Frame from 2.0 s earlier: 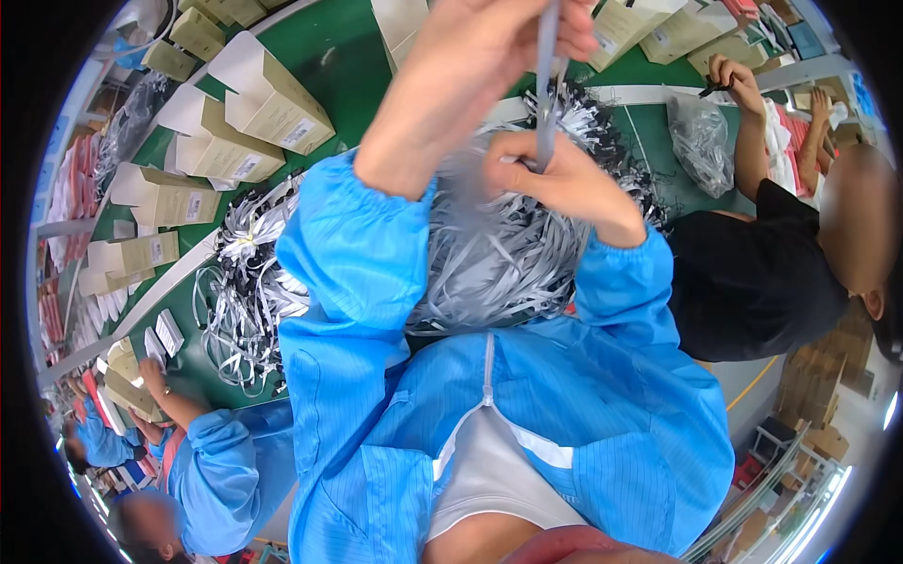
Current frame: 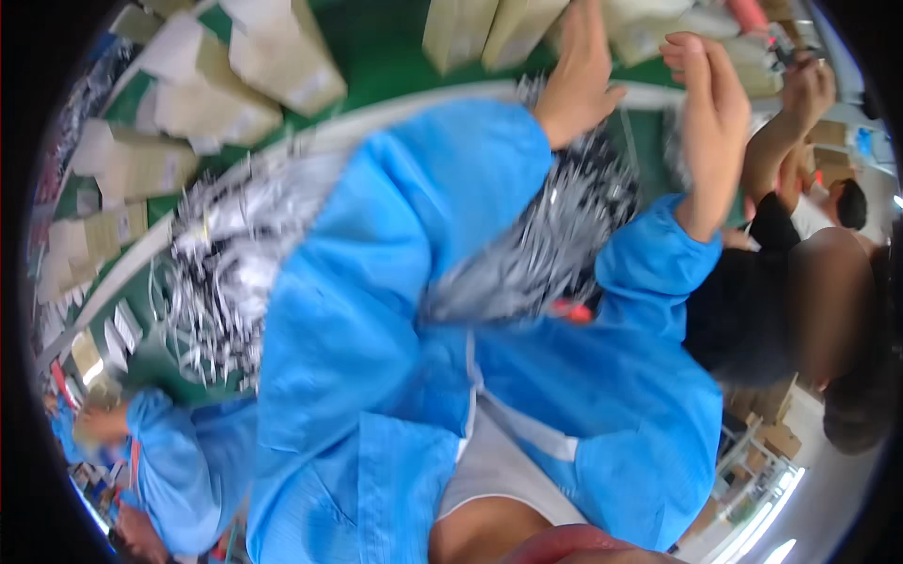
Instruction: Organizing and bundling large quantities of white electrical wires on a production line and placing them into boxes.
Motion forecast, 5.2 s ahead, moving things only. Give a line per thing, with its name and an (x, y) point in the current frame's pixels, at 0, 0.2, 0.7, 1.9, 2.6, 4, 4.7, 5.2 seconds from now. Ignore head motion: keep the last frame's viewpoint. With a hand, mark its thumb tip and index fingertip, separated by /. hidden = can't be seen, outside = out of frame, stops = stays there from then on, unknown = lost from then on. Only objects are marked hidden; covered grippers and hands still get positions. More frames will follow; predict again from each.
silver-white flat wire: hidden hidden (653, 175) (616, 60) (594, 10) (623, 14) hidden hidden
left hand: (621, 54)/outside (534, 126)/(537, 75) (612, 227)/(589, 261) (587, 73)/(597, 85) (578, 44)/outside (619, 51)/(575, 19) (566, 138)/(556, 85) (433, 278)/(438, 252)
right hand: (659, 29)/(657, 29) (522, 237)/(534, 223) (808, 132)/(766, 134) (668, 1)/(655, 20) outside outside outside outside

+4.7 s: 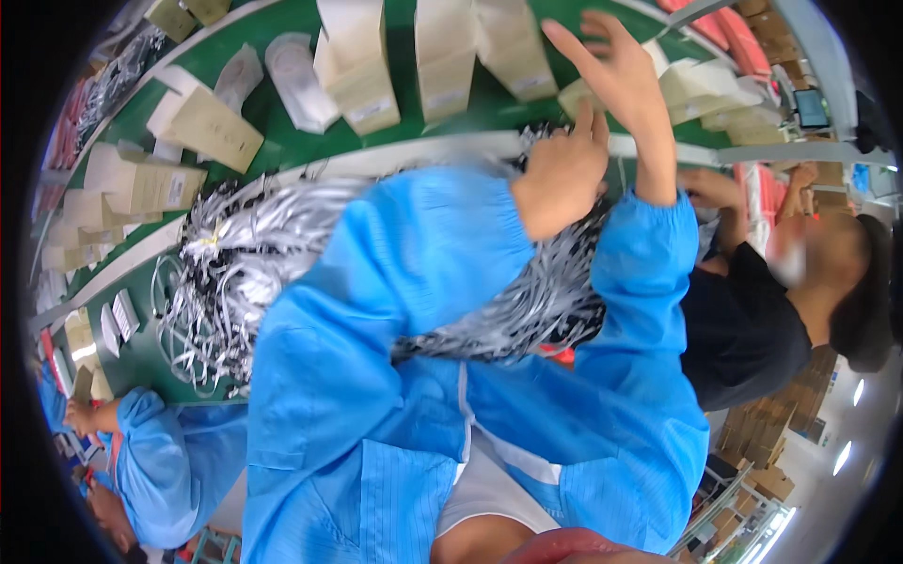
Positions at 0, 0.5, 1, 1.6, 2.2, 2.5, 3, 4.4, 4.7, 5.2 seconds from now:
silver-white flat wire: hidden hidden hidden (506, 158) (462, 121) (489, 150) (603, 99) (667, 26) (634, 54) hidden
left hand: (590, 178)/(585, 123) (448, 307)/(456, 282) (525, 267)/(581, 244) (562, 237)/(544, 82) (404, 70)/(512, 72) (451, 85)/(503, 112) (444, 247)/(433, 217) (659, 17)/(657, 16) (579, 59)/(588, 38) (422, 286)/(415, 275)
right hand: (578, 25)/(584, 22) (594, 14)/(605, 23) (482, 349)/(418, 283) (527, 122)/(529, 141) (518, 150)/(534, 115) (501, 160)/(492, 128) (659, 88)/(655, 74) (722, 33)/(719, 22) (667, 54)/(666, 43) (623, 72)/(625, 52)

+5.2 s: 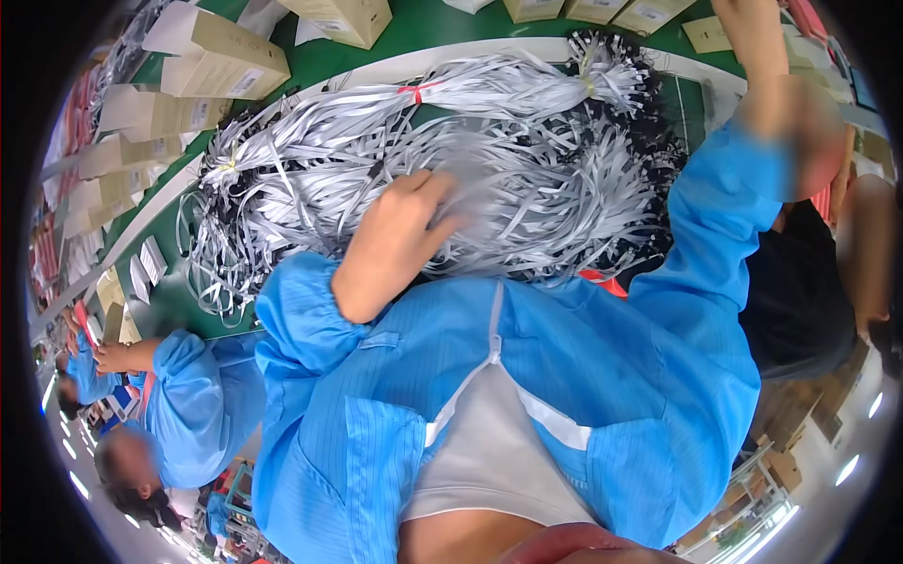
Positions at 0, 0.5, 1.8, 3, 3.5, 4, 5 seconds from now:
silver-white flat wire: hidden hidden (246, 190) (543, 59) outside outside hidden
left hand: (451, 215)/(442, 202) (435, 217)/(423, 211) (90, 221)/(89, 188) outside/(555, 13) (513, 129)/(504, 114) (493, 139)/(491, 131) (421, 16)/outside
right hand: outside (506, 192)/(499, 162) (460, 210)/(429, 196) (556, 73)/(539, 45) (771, 5)/outside outside (716, 12)/(670, 23)

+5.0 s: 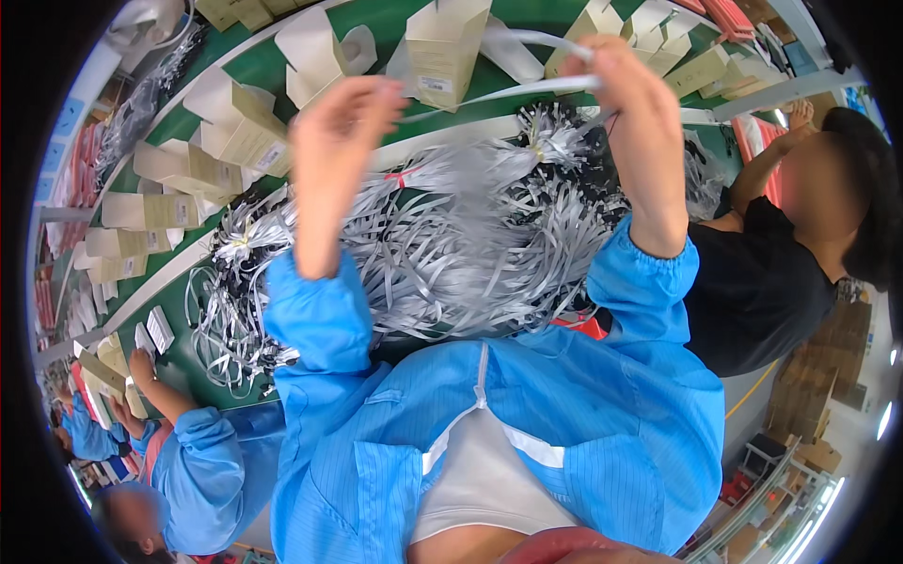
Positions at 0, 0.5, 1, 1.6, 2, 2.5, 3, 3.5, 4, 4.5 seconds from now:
silver-white flat wire: (522, 85) (594, 95) (635, 53) (530, 128) (514, 155) (674, 41) hidden hidden hidden hidden
left hand: (399, 102)/(395, 77) (551, 161)/(547, 126) (562, 149)/(559, 168) (546, 126)/(525, 136) (518, 122)/(497, 133) (562, 160)/(554, 171) (534, 149)/(527, 157) (528, 146)/(521, 153) (503, 136)/(498, 141) (472, 118)/(470, 118)
right hand: (582, 50)/(561, 71) outside/(667, 24) (584, 41)/(580, 52) (494, 168)/(475, 130) (486, 177)/(478, 145) (706, 23)/(692, 35) (653, 3)/(654, 7) (691, 6)/(696, 9) (668, 42)/(686, 33) (529, 253)/(510, 226)

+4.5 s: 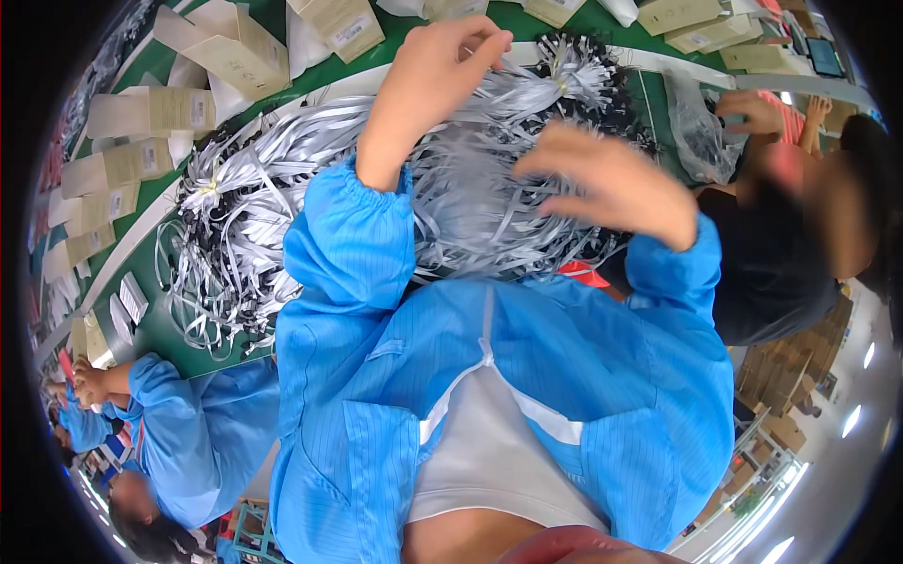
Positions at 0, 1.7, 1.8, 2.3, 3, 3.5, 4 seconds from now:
silver-white flat wire: hidden (648, 8) outside hidden hidden hidden hidden
silver-white flat wire: hidden hidden hidden hidden hidden (471, 133) outside
left hand: (512, 45)/(505, 47) (590, 80)/(583, 80) (578, 80)/(568, 78) (529, 84)/(522, 73) (569, 186)/(562, 171) outside (105, 180)/(106, 157)
right hand: (558, 197)/(542, 165) outside outside outside outside (506, 253)/(464, 207) unknown

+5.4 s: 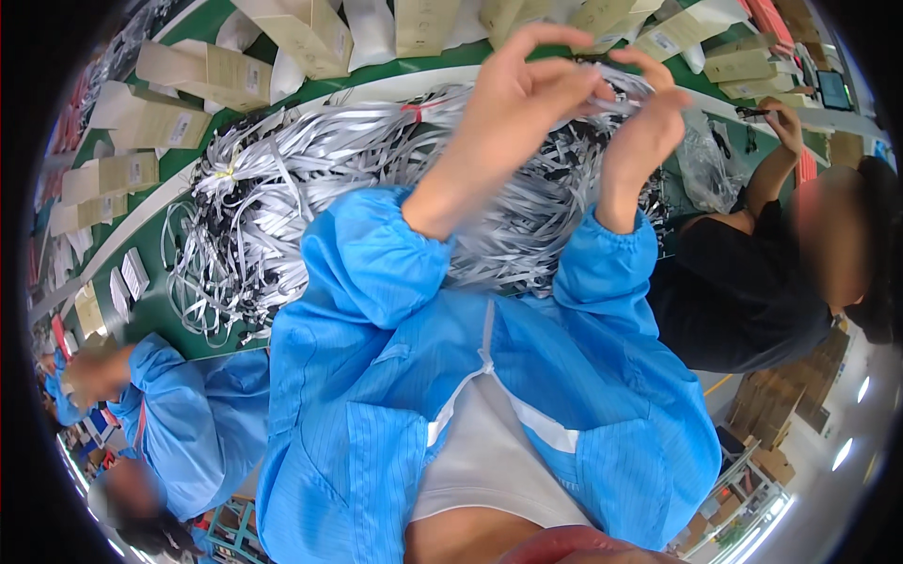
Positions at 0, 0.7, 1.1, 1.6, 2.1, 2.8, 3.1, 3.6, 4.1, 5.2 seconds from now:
silver-white flat wire: (618, 89) outside outside hidden hidden hidden hidden hidden hidden hidden
silver-white flat wire: hidden hidden hidden hidden hidden (684, 152) outside (614, 52) (489, 80) (712, 20)
left hand: (605, 88)/(594, 32) (453, 221)/(463, 202) (471, 217)/(484, 197) (484, 189)/(500, 168) (504, 173)/(528, 152) (779, 98)/(801, 87) unknown
right hand: (639, 71)/(617, 56) outside outside outside (665, 27)/(681, 40) (750, 56)/(734, 7) (605, 168)/(555, 143) (665, 9)/(649, 26) (543, 142)/(547, 104) (740, 9)/(744, 6)

